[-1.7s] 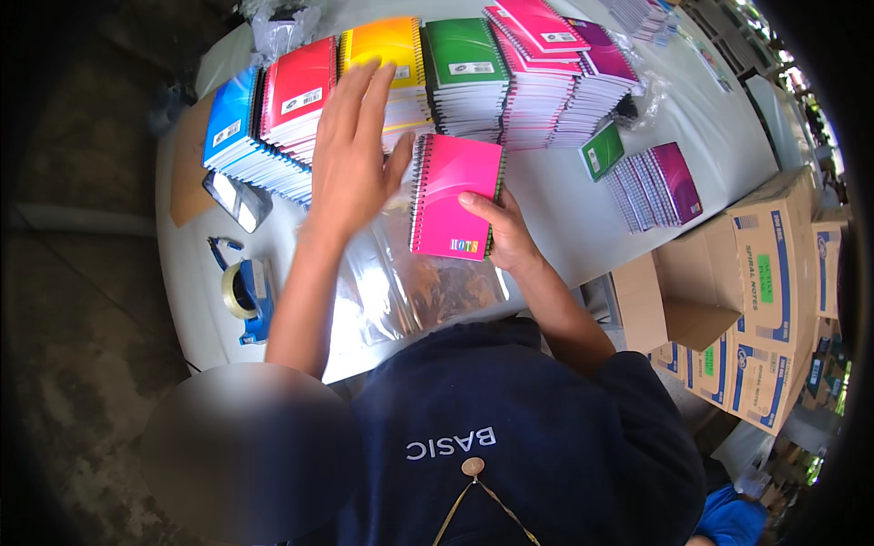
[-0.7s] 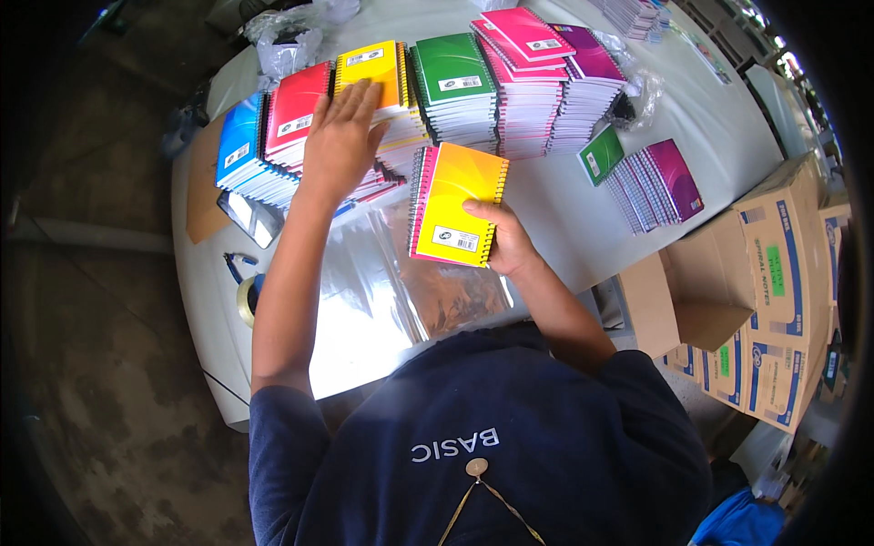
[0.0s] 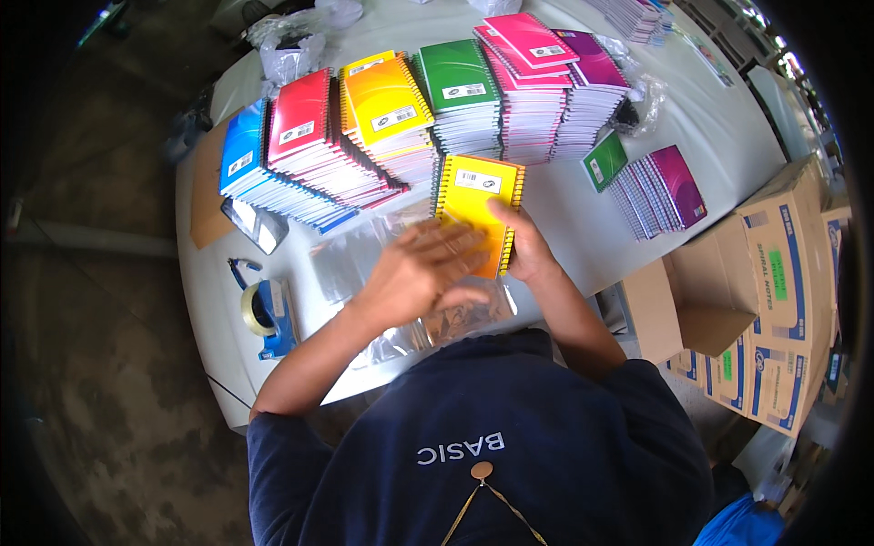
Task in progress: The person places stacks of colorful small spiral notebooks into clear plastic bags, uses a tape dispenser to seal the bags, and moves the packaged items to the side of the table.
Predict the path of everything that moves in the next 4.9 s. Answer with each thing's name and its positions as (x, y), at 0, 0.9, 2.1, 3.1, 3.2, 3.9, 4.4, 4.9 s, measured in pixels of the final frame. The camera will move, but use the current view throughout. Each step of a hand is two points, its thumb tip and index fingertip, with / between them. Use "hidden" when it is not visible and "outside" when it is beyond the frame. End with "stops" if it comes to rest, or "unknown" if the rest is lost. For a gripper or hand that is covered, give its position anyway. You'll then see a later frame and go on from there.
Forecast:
bundle of colorful spiral notebooks: (478, 214) (428, 279) (421, 311) (401, 275) stops
left hand: (441, 248)/(454, 227) (438, 301)/(413, 257) (379, 292)/(357, 260) (384, 269)/(359, 259) (388, 275)/(371, 255) (360, 295)/(337, 285) (361, 307)/(366, 317) (416, 301)/(403, 269)
right hand: (498, 197)/(468, 184) (431, 300)/(434, 248) (425, 296)/(411, 277) (420, 269)/(434, 239) (413, 272)/(424, 235) (456, 253)/(462, 244) (431, 269)/(444, 272) (409, 289)/(423, 292)

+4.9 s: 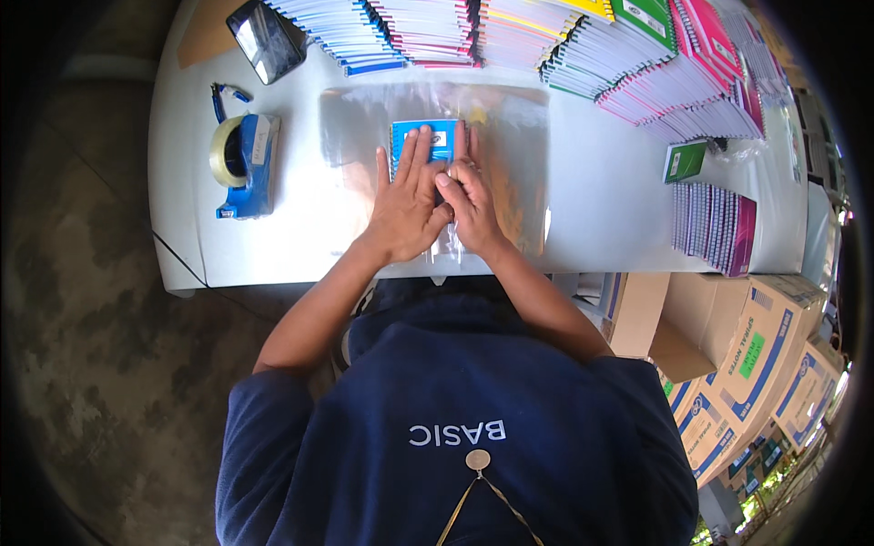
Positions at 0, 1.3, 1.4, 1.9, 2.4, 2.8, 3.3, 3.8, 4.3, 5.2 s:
clear plastic wrapper: (429, 175) (435, 181) (437, 180) (431, 181) (427, 180) (428, 161) (426, 156) (436, 155) (423, 154) (424, 151)
left hand: (438, 199)/(437, 155) (225, 184)/(241, 192) (231, 185)/(251, 194) (244, 233)/(248, 234) (423, 168)/(377, 148) (410, 155)/(386, 114) (474, 212)/(420, 144) (436, 143)/(439, 135) (223, 208)/(228, 197) (377, 157)/(395, 196)
right hand: (440, 182)/(452, 192) (447, 189)/(432, 131) (449, 188)/(434, 130) (443, 189)/(429, 131) (438, 194)/(429, 125) (445, 169)/(457, 120) (448, 153)/(480, 109) (449, 177)/(441, 151) (444, 175)/(439, 153) (441, 176)/(436, 154)

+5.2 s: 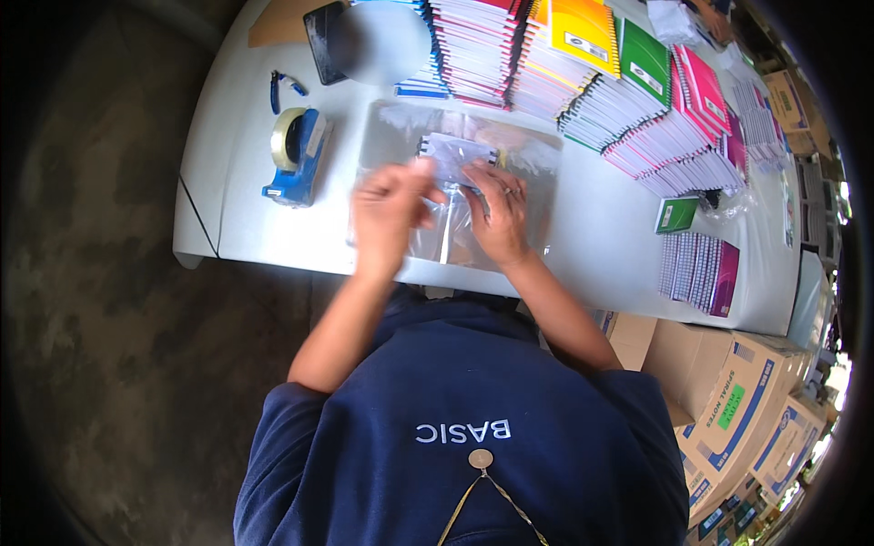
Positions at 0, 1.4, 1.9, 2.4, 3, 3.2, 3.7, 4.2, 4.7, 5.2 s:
bundle of colorful spiral notebooks: (456, 164) (427, 173) (429, 171) (426, 173) (426, 168) (427, 167) (428, 173) (430, 171) (426, 171) (411, 182)
clear plastic wrapper: (456, 164) (427, 173) (429, 172) (426, 173) (426, 168) (427, 167) (427, 172) (428, 171) (426, 171) (411, 182)
left hand: (421, 156)/(427, 193) (328, 172)/(314, 118) (419, 185)/(379, 147) (457, 217)/(405, 150) (425, 155)/(429, 140) (424, 164)/(428, 151) (274, 168)/(257, 149) (270, 177)/(284, 176) (270, 163)/(285, 173) (419, 203)/(412, 232)
right hand: (464, 191)/(465, 169) (513, 149)/(531, 105) (431, 169)/(449, 130) (428, 210)/(442, 160) (426, 207)/(415, 179) (426, 202)/(415, 173) (439, 194)/(441, 161) (443, 192)/(443, 166) (438, 193)/(437, 164) (437, 201)/(408, 172)

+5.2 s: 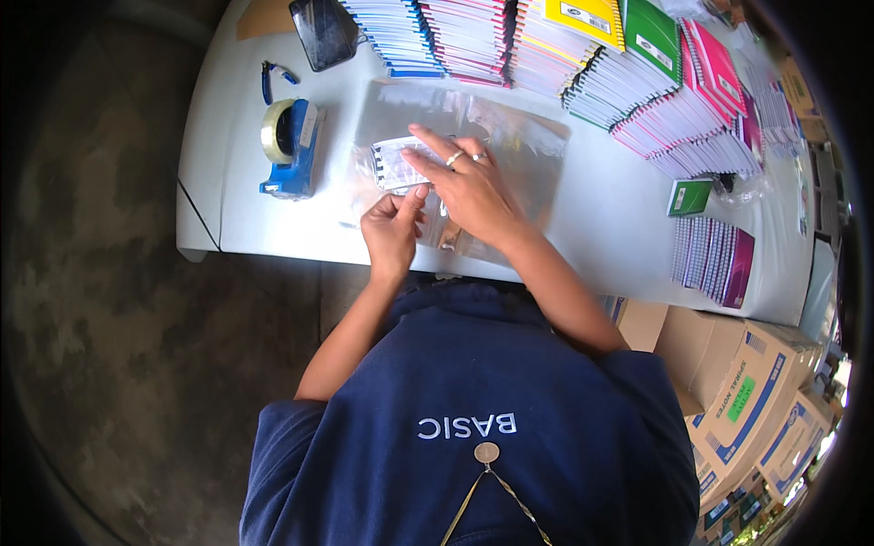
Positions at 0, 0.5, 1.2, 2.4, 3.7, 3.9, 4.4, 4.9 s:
bundle of colorful spiral notebooks: (412, 164) (576, 234) (759, 275) stops
bundle of colorful spiral notebooks: hidden hidden hidden (743, 128) (667, 216) (650, 206) (659, 212) (663, 217)
green spiral notebook: (690, 197) (690, 197) (697, 199) (681, 46) stops
clear plastic wrapper: (412, 164) (583, 237) (764, 280) hidden hidden hidden hidden hidden
left hand: (421, 185)/(415, 215) (516, 229)/(552, 183) (672, 202)/(700, 194) (727, 146)/(746, 125) (718, 105)/(736, 81) (701, 119)/(724, 99) (680, 177)/(707, 151) (676, 161)/(696, 145)
right hand: (440, 183)/(408, 153) (593, 279)/(636, 218) (714, 312)/(734, 312) (732, 153)/(738, 131) (682, 221)/(679, 194) (678, 211)/(667, 187) (686, 209)/(661, 184) (682, 214)/(675, 192)

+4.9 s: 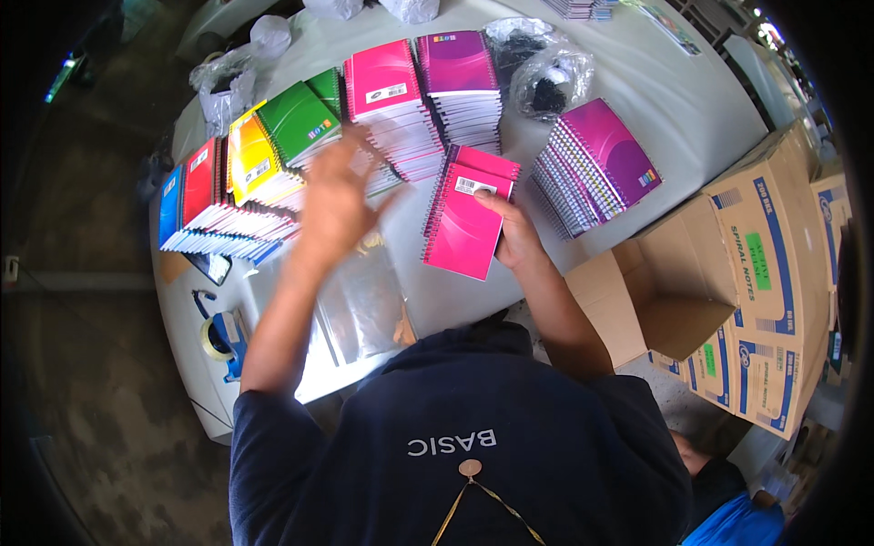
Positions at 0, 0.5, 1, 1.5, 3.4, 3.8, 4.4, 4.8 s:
bundle of colorful spiral notebooks: (470, 213) (435, 263) (408, 242) (418, 275) (413, 260) (403, 250) (330, 301) (309, 322)
green spiral notebook: (298, 121) (428, 248) (445, 213) hidden hidden hidden hidden hidden
left hand: (396, 182)/(393, 152) (367, 213)/(391, 200) (351, 250)/(329, 240) (425, 285)/(407, 258) (399, 271)/(373, 234) (244, 205)/(238, 187) (172, 260)/(162, 244) (305, 342)/(272, 293)
right hand: (479, 194)/(467, 181) (465, 204)/(423, 226) (429, 235)/(417, 200) (415, 294)/(419, 253) (411, 263)/(410, 225) (415, 228)/(400, 227) (336, 293)/(327, 283) (318, 343)/(315, 290)

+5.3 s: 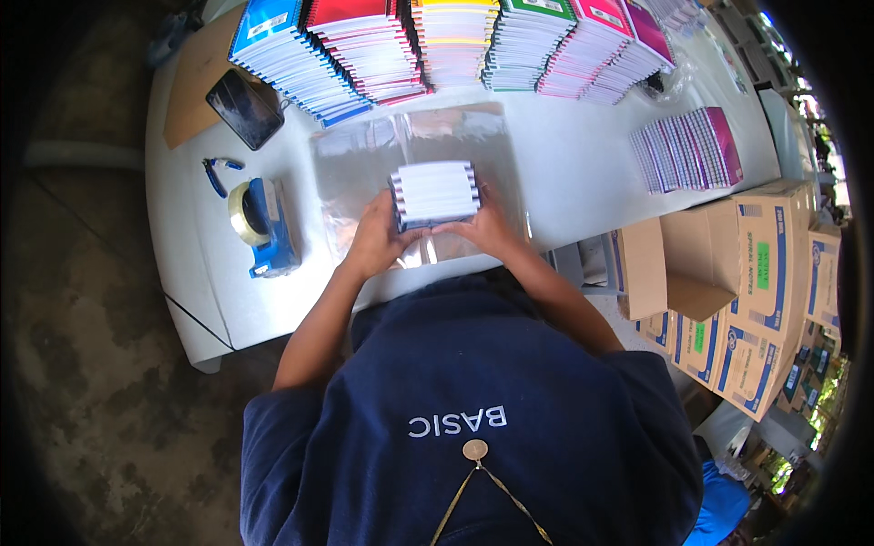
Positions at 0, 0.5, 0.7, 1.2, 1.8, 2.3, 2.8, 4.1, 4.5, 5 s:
bundle of colorful spiral notebooks: (434, 195) (414, 171) (410, 175) (422, 182) stops
left hand: (426, 230)/(413, 189) (388, 161)/(364, 145) (393, 184)/(368, 151) (371, 221)/(331, 212) (368, 206)/(346, 206) (337, 211)/(336, 226) (339, 215)/(334, 216) (347, 206)/(341, 204) (362, 229)/(362, 230) (445, 216)/(421, 166)
right hand: (435, 224)/(453, 174) (437, 153)/(452, 132) (429, 168)/(442, 139) (497, 185)/(513, 160) (498, 165)/(504, 148) (497, 174)/(490, 176) (497, 163)/(483, 163) (470, 182)/(469, 178) (450, 188)/(454, 191) (433, 200)/(435, 203)

